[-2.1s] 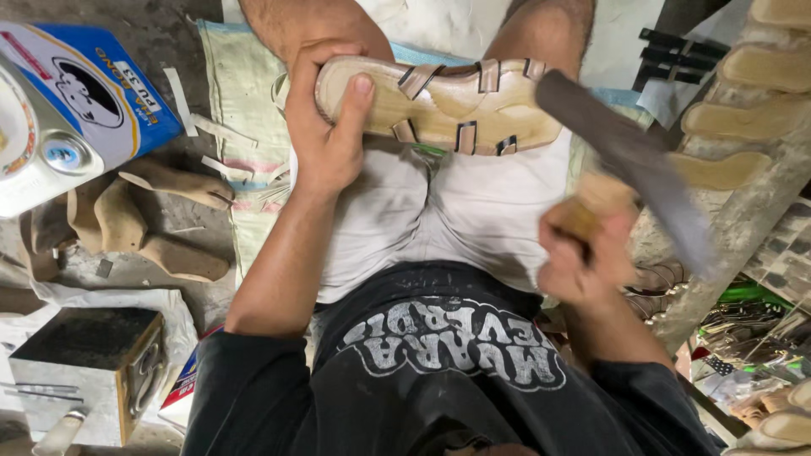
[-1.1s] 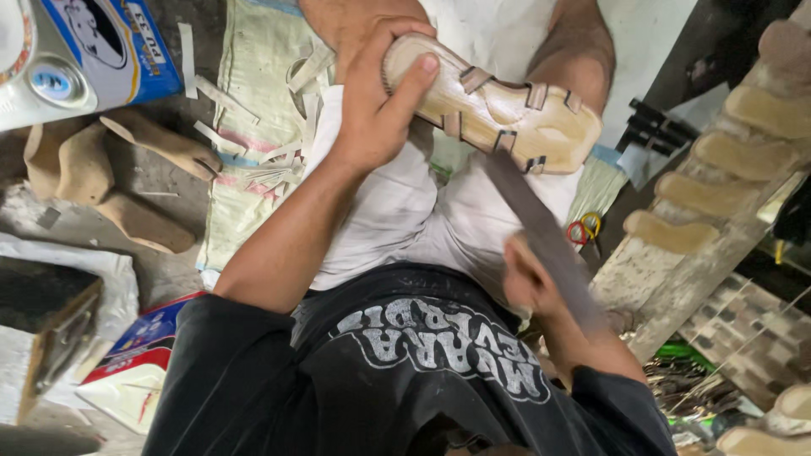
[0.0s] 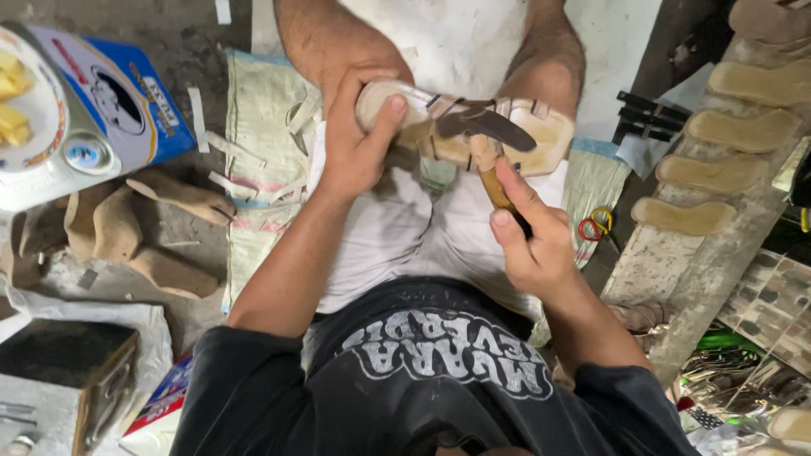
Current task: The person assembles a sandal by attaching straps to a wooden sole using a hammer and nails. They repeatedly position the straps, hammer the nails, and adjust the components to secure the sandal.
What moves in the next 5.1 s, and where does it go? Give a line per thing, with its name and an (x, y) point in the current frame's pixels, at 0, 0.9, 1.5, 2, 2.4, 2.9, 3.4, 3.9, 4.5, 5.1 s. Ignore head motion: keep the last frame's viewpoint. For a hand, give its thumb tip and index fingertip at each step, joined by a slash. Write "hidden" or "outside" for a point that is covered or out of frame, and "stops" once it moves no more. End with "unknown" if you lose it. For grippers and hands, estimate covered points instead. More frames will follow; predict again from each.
cobbler's hammer with wooden handle: (489, 155) (569, 191) (666, 103) (649, 124) (465, 188) (423, 155) (573, 90) (630, 134) (511, 125) (495, 213)
tan studded sandal: (459, 129) (470, 127) (492, 136) (492, 136) (492, 136) (492, 136) (492, 136) (450, 149) (460, 127) (472, 131)
dark wooden shoe last: (424, 149) (431, 151) (397, 111) (397, 111) (397, 111) (397, 111) (397, 111) (420, 123) (449, 105) (474, 101)
white strip: hidden hidden (301, 153) (276, 138) (286, 172) (362, 171) (472, 129) (535, 160) (454, 146) (475, 141)
left hand: (397, 102)/(390, 81) (395, 78)/(398, 60) (273, 124)/(262, 125) (267, 124)/(266, 130) (259, 175)/(262, 163) (270, 174)/(255, 147) (318, 172)/(316, 152) (375, 187)/(348, 115) (415, 130)/(384, 90) (420, 128)/(390, 90)
right hand: (502, 222)/(507, 174) (555, 252)/(581, 213) (614, 104)/(657, 64) (602, 129)/(650, 86) (408, 228)/(411, 194) (384, 200)/(398, 178) (491, 137)/(519, 114) (522, 163)/(568, 140) (460, 163)/(491, 133) (482, 225)/(490, 206)

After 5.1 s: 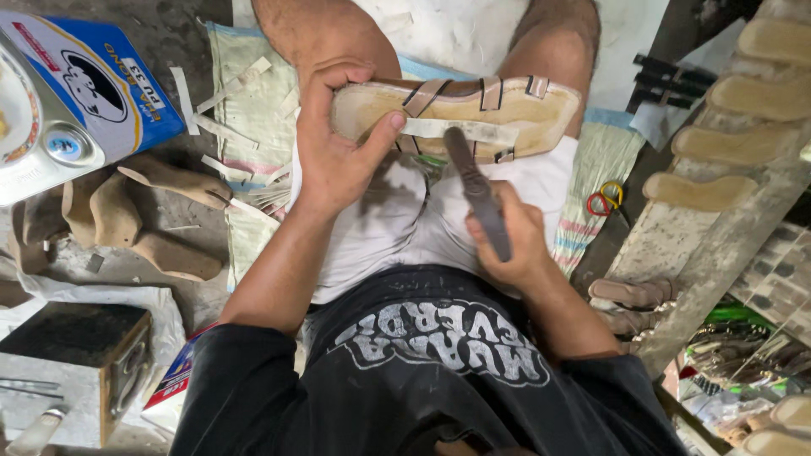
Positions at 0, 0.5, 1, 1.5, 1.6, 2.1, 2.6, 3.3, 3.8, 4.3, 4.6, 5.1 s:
cobbler's hammer with wooden handle: (482, 203) (562, 270) (563, 145) hidden hidden hidden hidden hidden hidden hidden hidden hidden
tan studded sandal: (456, 117) (453, 118) (429, 130) (373, 86) (365, 84) (357, 131) (277, 99) (408, 160) (387, 143) stops
dark wooden shoe last: (450, 89) (459, 90) (382, 103) (412, 132) (405, 126) (407, 168) (417, 242) (423, 257) stops
white strip: (456, 129) (456, 130) (379, 146) hidden hidden hidden hidden hidden hidden hidden hidden hidden
left hand: (398, 117)/(364, 78) (396, 115)/(360, 76) (474, 154)/(525, 96) (288, 94)/outside (263, 85)/(369, 5) (211, 95)/(326, 37) (87, 66)/outside (240, 103)/(362, 43) (203, 124)/(321, 32) (202, 138)/(315, 33) (204, 127)/(322, 34) (196, 81)/(321, 10)
right hand: (468, 216)/(477, 195) (519, 277)/(526, 244) (554, 140)/(549, 149) (598, 94)/(581, 89) (621, 129)/(601, 99) (443, 222)/(460, 174) (467, 277)/(458, 239) (445, 186)/(468, 160) (410, 235)/(439, 206) (407, 224)/(437, 203) (423, 249)/(458, 195) (513, 211)/(493, 190)

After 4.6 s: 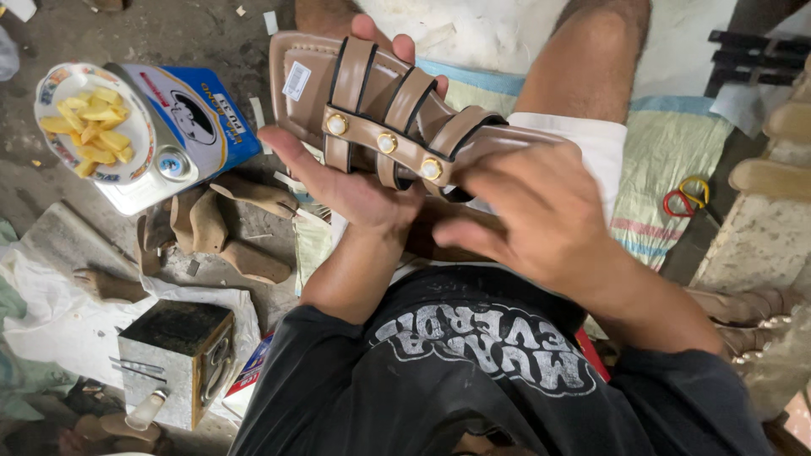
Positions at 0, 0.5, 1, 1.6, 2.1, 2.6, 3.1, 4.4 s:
tan studded sandal: (408, 127) (410, 133) (734, 195) (786, 230) (791, 220) stops
dark wooden shoe last: (437, 231) (437, 231) (540, 252) (550, 253) (540, 250) (514, 251) (517, 170) (500, 224)
tan sandal sole: (773, 180) (773, 180) (773, 180) (773, 180) (773, 180) (451, 77) (280, 59) (499, 124)
left hand: (253, 134)/(348, 40) (245, 94)/(345, 18) (511, 282)/(521, 221) (521, 255)/(527, 193) (522, 255)/(524, 195) (389, 100)/(459, 45) (213, 88)/(255, 11) (448, 167)/(533, 203)
right hand: (451, 238)/(484, 181) (556, 201)/(535, 182) (687, 208)/(697, 196) (774, 220)/(771, 209) outside/(801, 166) (531, 205)/(536, 174) (528, 232)/(554, 176) (583, 124)/(583, 104)

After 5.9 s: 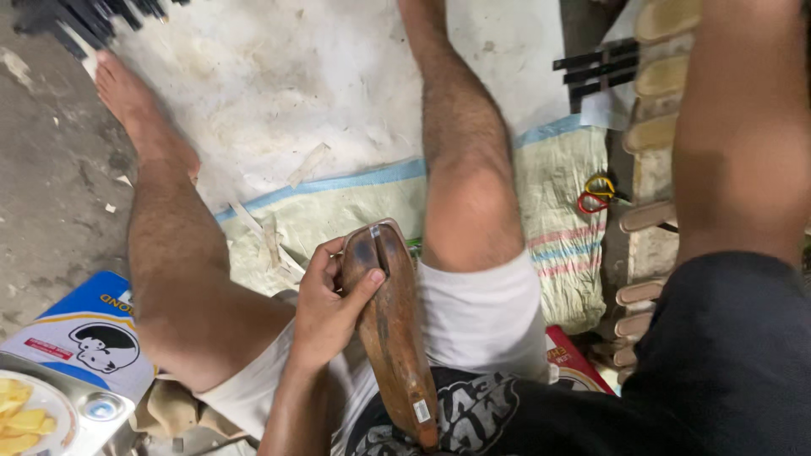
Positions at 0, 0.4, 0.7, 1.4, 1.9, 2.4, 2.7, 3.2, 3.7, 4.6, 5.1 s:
dark wooden shoe last: (393, 329) (387, 377) (376, 399) (423, 425) outside (436, 448) outside outside outside (501, 432) (506, 428)
tan sandal sole: (380, 228) (365, 248) (345, 264) (400, 248) (412, 278) (421, 268) (422, 292) (376, 356) (374, 349) (481, 314) (493, 308)
tan studded strap upper: hidden hidden (460, 307) (500, 436) (443, 447) (453, 447) outside outside outside outside outside
left hand: (378, 273)/(356, 241) (364, 325)/(339, 283) (347, 351)/(318, 306) (422, 391)/(396, 324) outside/(390, 350) (413, 432)/(404, 352) outside/(400, 375) outside/(364, 406) outside/(367, 403) (443, 448)/(425, 432) (435, 429)/(432, 415)

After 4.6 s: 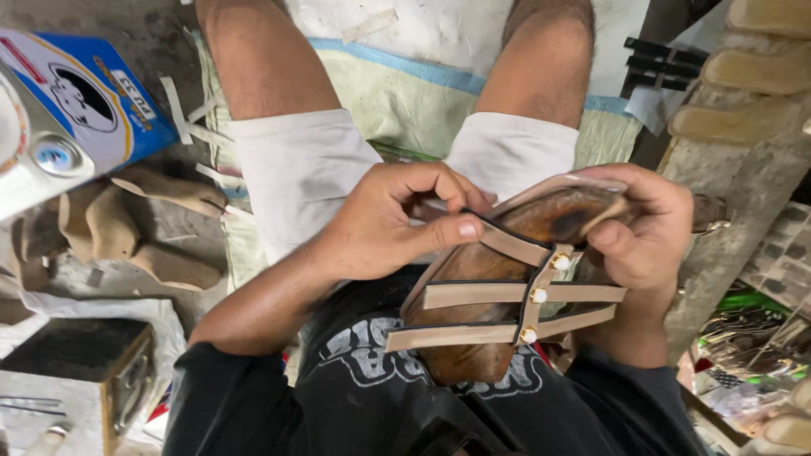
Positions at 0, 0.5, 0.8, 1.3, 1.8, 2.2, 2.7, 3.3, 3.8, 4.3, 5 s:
dark wooden shoe last: (507, 276) (510, 277) (488, 279) (475, 245) (476, 242) (471, 238) (507, 241) (564, 294) (564, 303) (526, 255) (373, 251)
tan sandal sole: (488, 222) (495, 221) (490, 209) (505, 131) (492, 128) (486, 124) (508, 146) (548, 254) (559, 259) (536, 178) (410, 223)
tan studded strap upper: (537, 295) (538, 295) (512, 300) (490, 250) (482, 256) (477, 251) (542, 239) (594, 286) (603, 297) (553, 279) (331, 263)
left hand: (477, 226)/(454, 220) (471, 212)/(463, 213) (466, 216)/(524, 209) (442, 293)/(446, 214) (432, 271)/(440, 246) (424, 275)/(434, 228) (454, 270)/(438, 237) (453, 299)/(452, 302) (461, 311)/(461, 300) (425, 295)/(483, 215) (330, 313)/(376, 234)
right hand: (604, 233)/(582, 183) (611, 235)/(592, 184) (568, 231)/(554, 181) (595, 182)/(572, 143) (569, 303)/(562, 287) (512, 290)/(498, 261) (542, 284)/(528, 246) (566, 268)/(537, 254) (570, 283)/(540, 261) (559, 295)/(554, 269) (453, 297)/(456, 303)

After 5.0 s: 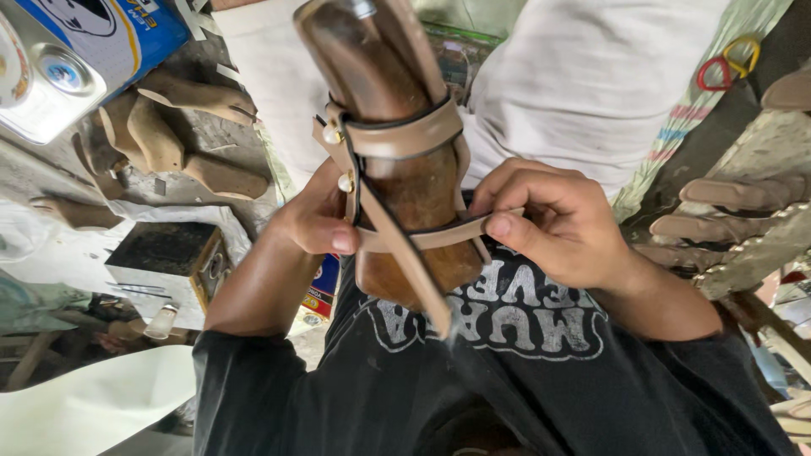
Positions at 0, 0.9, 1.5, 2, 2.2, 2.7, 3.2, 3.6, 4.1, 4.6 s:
cobbler's hammer with wooden handle: hidden hidden hidden hidden hidden hidden hidden (742, 28) outside (575, 106)
dark wooden shoe last: (399, 165) (377, 200) (351, 248) (412, 158) (405, 136) outside outside outside outside hidden
tan sandal sole: (446, 127) (396, 148) (345, 187) (468, 97) (463, 54) (486, 6) outside outside outside outside
tan studded strap upper: (348, 182) (338, 211) (375, 275) (403, 151) (404, 52) outside outside outside outside outside
left hand: (350, 242)/(404, 141) (334, 257)/(426, 168) (351, 267)/(426, 166) (386, 167)/(375, 48) (458, 177)/(412, 47) outside outside outside outside outside
right hand: (496, 224)/(501, 229) (480, 242)/(487, 242) (467, 270)/(478, 255) (473, 251)/(451, 196) (446, 198)/(464, 122) outside outside (703, 57)/outside (535, 59)/(530, 0) (532, 96)/(523, 54)

